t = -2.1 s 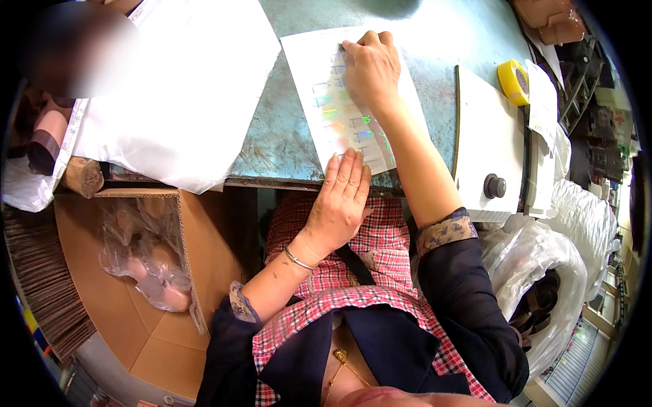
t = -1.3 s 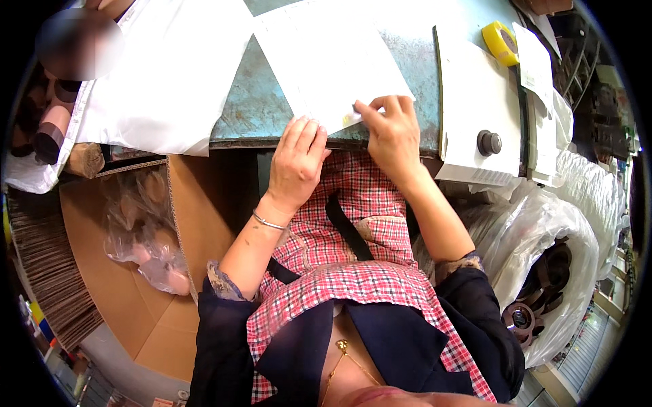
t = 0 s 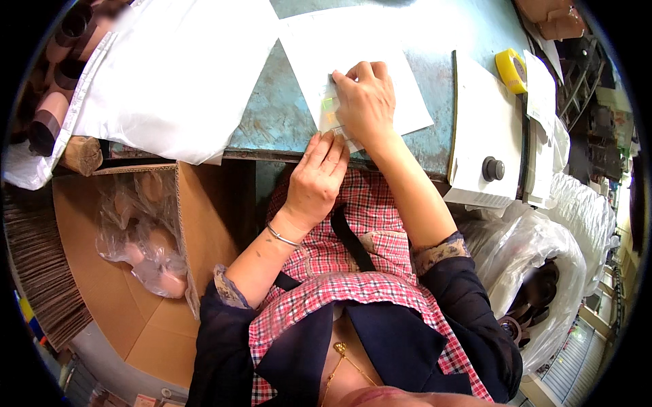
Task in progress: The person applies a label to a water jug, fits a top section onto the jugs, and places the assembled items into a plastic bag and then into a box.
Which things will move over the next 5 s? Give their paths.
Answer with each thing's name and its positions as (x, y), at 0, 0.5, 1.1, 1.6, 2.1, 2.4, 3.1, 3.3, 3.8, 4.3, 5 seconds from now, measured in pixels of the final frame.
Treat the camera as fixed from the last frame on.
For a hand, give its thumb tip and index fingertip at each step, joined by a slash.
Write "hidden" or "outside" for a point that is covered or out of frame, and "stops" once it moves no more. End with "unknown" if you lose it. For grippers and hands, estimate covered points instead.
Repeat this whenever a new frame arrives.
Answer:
white sheet of holographic labels: (346, 61) (346, 61) (348, 82) (393, 89) (405, 75) (401, 78) (361, 86) (357, 85) stops
yellow-green toothbrush: (333, 77) (317, 40) (423, 72) (481, 104) (491, 115) stops
left hand: (336, 166)/(345, 149) (341, 171)/(347, 152) (331, 169)/(341, 150) (346, 163)/(343, 161) (355, 45)/outside (313, 72)/(321, 59) (300, 108)/(296, 99) (297, 105)/(289, 99) (293, 108)/(280, 100) (291, 109)/(279, 101) (312, 108)/(303, 102)
right hand: (347, 89)/(337, 77) (330, 48)/(322, 39) (319, 24)/(311, 23) (482, 107)/(482, 103) (469, 109)/(460, 102) (464, 114)/(464, 102) (415, 110)/(416, 114) (411, 112)/(417, 117) (409, 113)/(416, 113) stops

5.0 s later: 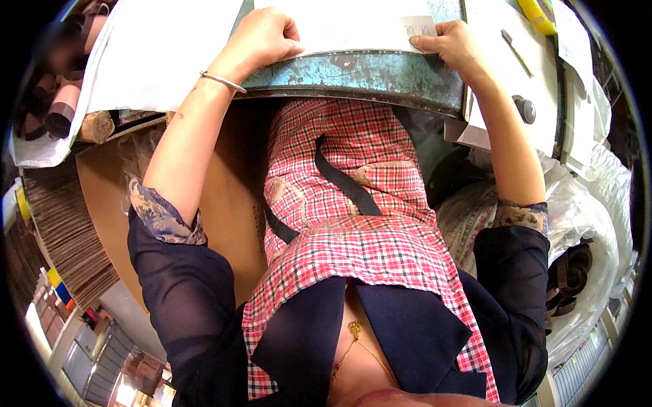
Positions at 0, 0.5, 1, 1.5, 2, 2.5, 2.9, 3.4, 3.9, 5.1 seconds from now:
white sheet of holographic labels: (344, 22) (346, 24) (348, 15) (354, 16) (347, 22) (363, 11) outside outside (351, 12) (347, 14)
left hand: (298, 48)/(289, 44) (305, 51)/(290, 46) (302, 54)/(349, 48) (340, 48)/(384, 47) (272, 59)/(330, 50) (266, 56)/(259, 8) (286, 23)/(286, 5) (277, 20)/(277, 6) (285, 29)/(270, 23) (283, 33)/(255, 9)
right hand: (413, 40)/(424, 43) (414, 42)/(425, 44) (412, 41)/(426, 40) (404, 46)/(427, 38) (414, 44)/(430, 44) (451, 32)/(450, 39) (486, 32)/(472, 20) (439, 27)/(436, 24) (421, 26)/(433, 38) (418, 27)/(430, 37)

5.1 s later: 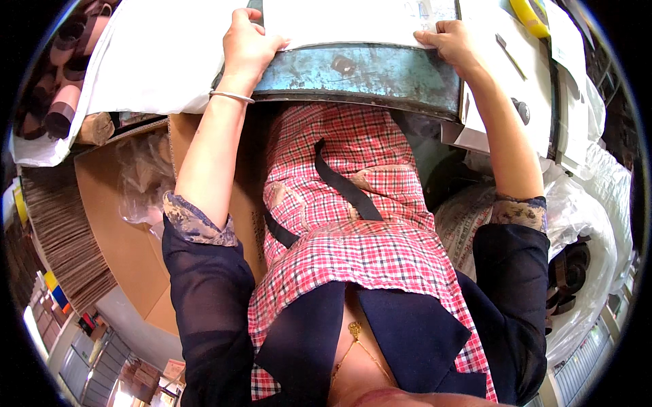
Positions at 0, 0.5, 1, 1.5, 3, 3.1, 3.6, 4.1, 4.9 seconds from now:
white sheet of holographic labels: (346, 20) (348, 16) (347, 19) (347, 20) (352, 13) (351, 13) (351, 19) (359, 2) (355, 5)
left hand: (284, 39)/(257, 15) (288, 27)/(297, 12) (299, 44)/(293, 41) (296, 44)/(291, 39) (341, 42)/(381, 41) (344, 46)/(383, 44) (264, 52)/(314, 45) (277, 56)/(264, 11) (274, 36)/(277, 23)
right hand: (415, 33)/(426, 42) (413, 33)/(425, 41) (413, 33)/(428, 43) (414, 33)/(428, 42) (405, 37)/(432, 46) (402, 48)/(432, 54) (418, 42)/(434, 42) (453, 31)/(447, 31) (433, 39)/(432, 38)

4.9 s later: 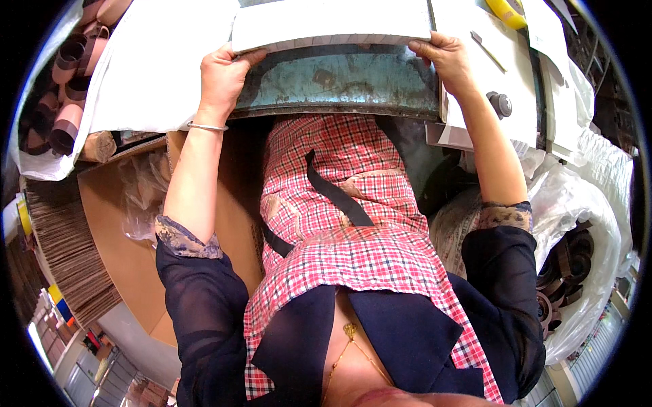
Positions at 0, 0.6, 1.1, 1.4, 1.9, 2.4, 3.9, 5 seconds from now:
white sheet of holographic labels: (331, 20) (326, 33) (325, 35) (324, 36) (328, 34) (329, 33) (327, 34) (333, 33)
left hand: (259, 56)/(261, 43) (268, 53)/(239, 43) (269, 57)/(244, 44) (272, 58)/(250, 44) (270, 56)/(243, 29) (272, 57)/(272, 55) (290, 61)/(283, 55) (317, 59)/(310, 53)
right hand: (408, 44)/(408, 43) (391, 41)/(406, 52) (389, 40)/(409, 53) (388, 41)/(407, 51) (391, 42)/(411, 48) (391, 50)/(407, 52) stops

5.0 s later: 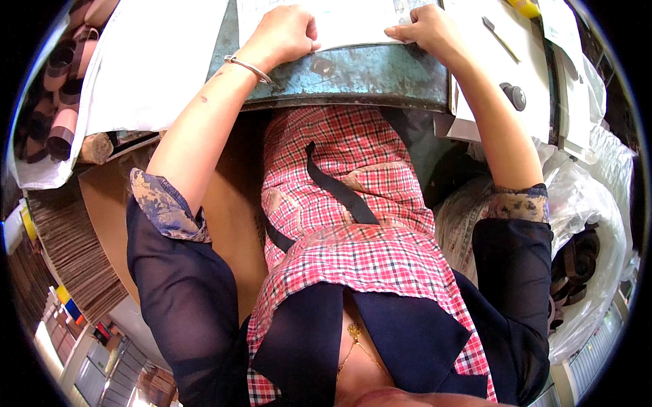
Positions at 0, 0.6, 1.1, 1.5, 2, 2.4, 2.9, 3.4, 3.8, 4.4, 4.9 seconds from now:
white sheet of holographic labels: (331, 18) (344, 10) (331, 10) (353, 13) (310, 10) (313, 10) (331, 22) (320, 13) (324, 17) outside (330, 21)
left hand: (315, 46)/(307, 41) (325, 40)/(335, 30) (329, 42)/(356, 42) (343, 38)/(341, 32) (361, 40)/(355, 37) (362, 38)/(357, 33) (295, 53)/(283, 47) outside outside outside (289, 70)/(290, 66)
right hand: (394, 34)/(416, 39) (391, 32)/(414, 37) (391, 33)/(412, 41) (390, 35)/(410, 42) (388, 34)/(408, 39) (383, 41)/(412, 43) (399, 45)/(415, 45) (406, 31)/(407, 30) (418, 28)/(425, 40) outside (356, 62)/(349, 51)

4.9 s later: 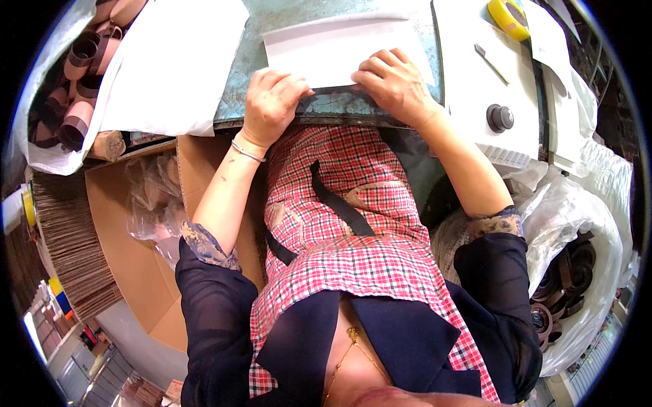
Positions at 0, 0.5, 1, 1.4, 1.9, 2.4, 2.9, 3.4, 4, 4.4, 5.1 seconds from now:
white sheet of holographic labels: (341, 49) (336, 55) (334, 61) (327, 59) (326, 61) (321, 59) (321, 55) (320, 55) (342, 62) stops
left hand: (303, 91)/(305, 87) (294, 90)/(289, 90) (297, 88)/(284, 85) (296, 88)/(284, 86) (286, 92)/(274, 89) (288, 93)/(276, 89) (286, 90)/(270, 88) (316, 115)/(313, 92) (330, 122)/(327, 91) (345, 126)/(338, 93) (368, 138)/(364, 91)
right hand: (362, 87)/(357, 76) (355, 85)/(360, 79) (353, 84)/(361, 80) (328, 87)/(340, 80) (330, 90)/(340, 84) (321, 90)/(333, 85) (315, 86)/(329, 79) (320, 87)/(332, 80) (358, 85)/(368, 79) (383, 83)/(392, 79) (390, 87)/(397, 82)

